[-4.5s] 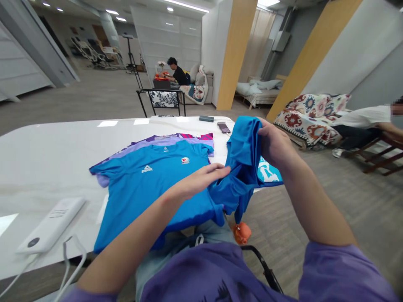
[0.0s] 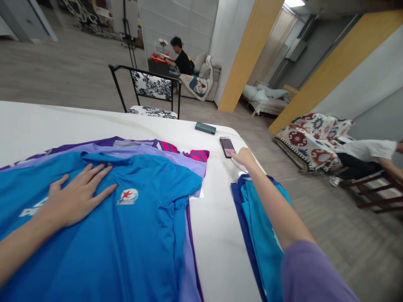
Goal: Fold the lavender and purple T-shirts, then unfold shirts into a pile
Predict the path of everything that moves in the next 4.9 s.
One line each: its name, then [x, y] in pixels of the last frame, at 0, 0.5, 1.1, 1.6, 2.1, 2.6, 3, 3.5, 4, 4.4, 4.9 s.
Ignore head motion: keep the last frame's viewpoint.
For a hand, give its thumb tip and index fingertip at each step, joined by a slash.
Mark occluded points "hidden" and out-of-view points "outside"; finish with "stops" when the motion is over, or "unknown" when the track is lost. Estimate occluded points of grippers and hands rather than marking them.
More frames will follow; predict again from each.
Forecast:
smartphone: [227, 147] [222, 147] [216, 153] [225, 142] [224, 149] [226, 153] stops
turquoise T-shirt with green logo: [264, 235] [264, 235] [264, 235] [264, 235] [264, 235] [293, 255] hidden outside outside hidden hidden
right hand: [228, 152]/[241, 153] [223, 157]/[231, 148] [217, 168]/[224, 145] [225, 154]/[233, 144] [222, 155]/[231, 153] [280, 201]/[278, 192] outside outside [278, 233]/[276, 229] unknown

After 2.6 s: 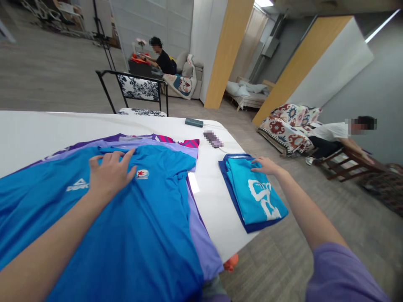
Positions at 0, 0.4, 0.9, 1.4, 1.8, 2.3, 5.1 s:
turquoise T-shirt with green logo: [255, 189] [302, 241] [270, 250] [267, 233] hidden hidden [73, 245]
left hand: [137, 165]/[133, 150] [212, 184]/[209, 185] [266, 239]/[258, 229] [266, 250]/[253, 242] [270, 209]/[265, 201] outside/[269, 241] [3, 111]/[5, 116]
right hand: [253, 167]/[252, 163] [290, 211]/[280, 201] [295, 290]/[283, 268] [247, 180]/[247, 180] [324, 253]/[297, 232] unknown

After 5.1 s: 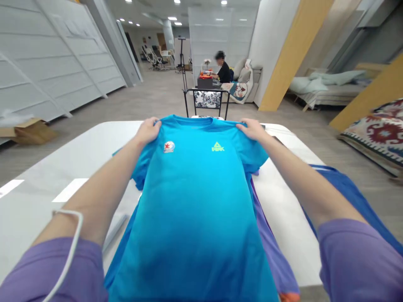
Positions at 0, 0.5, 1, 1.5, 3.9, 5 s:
turquoise T-shirt with green logo: [192, 206] [200, 220] stops
dark blue polo shirt with striped trim: [353, 197] [353, 197] outside [372, 243] outside [190, 213]
left hand: [164, 121]/[161, 124] [211, 183]/[208, 170] [283, 266]/[270, 225] [238, 258]/[235, 225] outside/[87, 32] [281, 220]/[263, 197]
right hand: [236, 125]/[238, 125] [270, 178]/[272, 166] [358, 255]/[362, 258] [354, 180]/[352, 176] outside [374, 208]/[368, 211]

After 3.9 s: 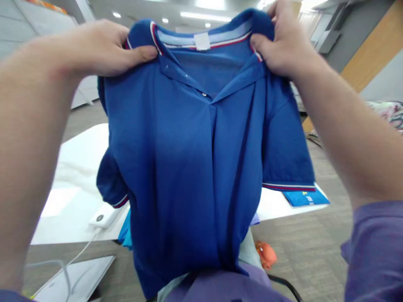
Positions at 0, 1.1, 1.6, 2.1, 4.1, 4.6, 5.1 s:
dark blue polo shirt with striped trim: [198, 155] [185, 181] stops
blue Yantai Marathon T-shirt: [307, 198] [310, 171] [333, 240] [349, 225] [266, 165] [200, 165] [187, 166]
left hand: [148, 51]/[133, 64] [243, 172]/[236, 166] unknown
right hand: [261, 36]/[258, 21] [300, 165]/[300, 169] [373, 274]/[359, 268] [326, 190]/[312, 185] unknown

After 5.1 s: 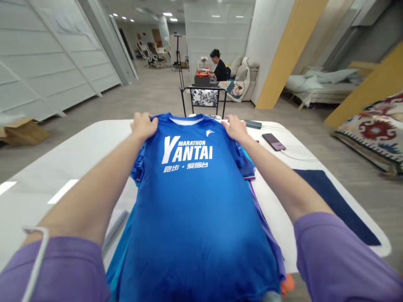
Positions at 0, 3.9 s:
navy shirt with patterned shoulders: [334, 201] [196, 202]
right hand: [223, 121]/[224, 120] [326, 67]/[295, 68]

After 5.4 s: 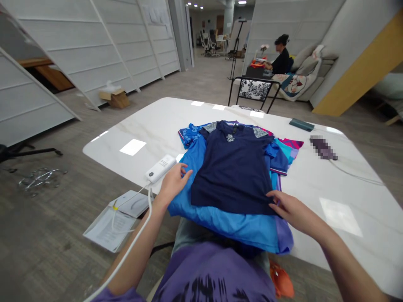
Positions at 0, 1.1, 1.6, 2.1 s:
dark blue polo shirt with striped trim: [279, 164] [257, 152] [181, 201] [148, 170]
blue Yantai Marathon T-shirt: [230, 225] [206, 217] [178, 177] [157, 151]
navy shirt with patterned shoulders: [234, 170] [219, 167] [189, 140] [171, 124]
white power bank: [161, 169] [135, 154] [123, 157] [134, 150]
pile of blue, lavender and purple shirts: [283, 231] [253, 166] [210, 180] [188, 157]
left hand: [190, 171]/[186, 167] [144, 169]/[133, 164] [133, 175]/[122, 168] [150, 176]/[142, 165]
right hand: [269, 205]/[265, 199] [194, 157]/[206, 139] [166, 131]/[178, 119] [150, 117]/[160, 111]

